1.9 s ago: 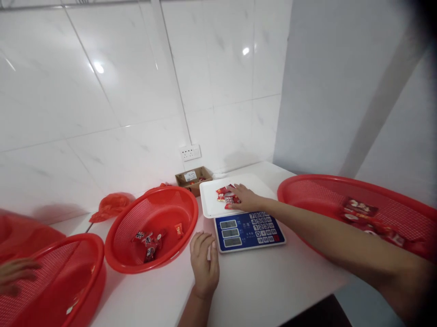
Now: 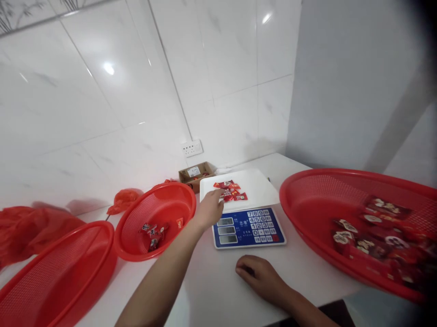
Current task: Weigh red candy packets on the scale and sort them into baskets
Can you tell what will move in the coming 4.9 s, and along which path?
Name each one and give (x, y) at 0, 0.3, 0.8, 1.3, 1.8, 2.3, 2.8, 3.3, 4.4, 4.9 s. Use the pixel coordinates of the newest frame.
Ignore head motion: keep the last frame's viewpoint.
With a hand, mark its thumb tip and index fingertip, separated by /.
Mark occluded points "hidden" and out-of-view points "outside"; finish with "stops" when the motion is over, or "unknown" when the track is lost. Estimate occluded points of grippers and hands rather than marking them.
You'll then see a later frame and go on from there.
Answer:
round red plastic basket: (156, 221) (156, 221) (156, 221) (156, 221) (156, 221) (156, 221) (156, 221) (156, 221) (159, 221) (146, 220)
bunch of red candy packets: (228, 190) (228, 190) (229, 190) (230, 191) (226, 195) (228, 192) (227, 192) (231, 192) (220, 195) (220, 195)
left hand: (223, 201)/(227, 191) (225, 189)/(223, 184) (224, 186)/(222, 182) (236, 198)/(228, 183) (221, 205)/(218, 188) (222, 194)/(221, 189) (216, 197)/(214, 192) (247, 197)/(239, 183) (148, 211)/(140, 200) unknown

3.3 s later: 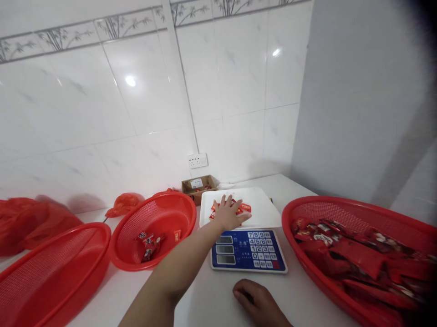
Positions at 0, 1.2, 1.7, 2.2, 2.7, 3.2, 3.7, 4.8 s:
round red plastic basket: (153, 230) (157, 229) (144, 227) (131, 225) (150, 229) (146, 229) (152, 247) (154, 249)
small red candy packet: (247, 217) (247, 217) (247, 217) (247, 217) (247, 217) (216, 222) hidden hidden
bunch of red candy packets: (232, 208) (221, 210) (221, 210) (221, 210) (221, 210) (221, 210) (219, 209) (216, 208)
left hand: (248, 216)/(242, 201) (148, 217)/(142, 205) unknown
right hand: (235, 290)/(235, 300) (234, 292)/(235, 302) (234, 294)/(234, 301) (234, 294)/(234, 301) (234, 293)/(234, 301) (226, 217)/(226, 207) (227, 212)/(228, 212) (207, 218)/(209, 209)

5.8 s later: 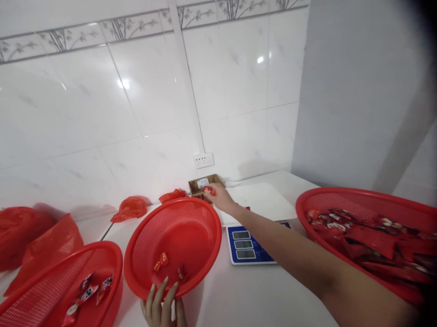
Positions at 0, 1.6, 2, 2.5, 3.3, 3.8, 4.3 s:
round red plastic basket: (173, 248) (174, 222) stops
bunch of red candy packets: (210, 191) (177, 243) stops
long red candy packet: hidden hidden (361, 205) (235, 201) stops
left hand: (174, 294)/(176, 285) (200, 244)/(194, 233) (231, 240)/(231, 230) (219, 248)/(219, 238) (223, 247)/(223, 240) stops
right hand: (208, 195)/(205, 188) (367, 254)/(336, 219) (349, 212)/(335, 205) (296, 190)/(292, 185) (350, 217)/(343, 211) unknown

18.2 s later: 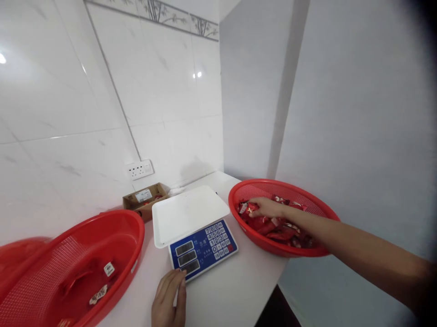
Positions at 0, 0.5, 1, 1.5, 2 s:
red candy packet with gold print: hidden (256, 188) (245, 179) (192, 194) (199, 195)
plain red candy packet: hidden (250, 198) (242, 191) (181, 217) (181, 217)
left hand: (182, 283)/(187, 273) (178, 281)/(183, 273) (179, 282)/(185, 274) (172, 281)/(178, 273) (173, 281)/(180, 273)

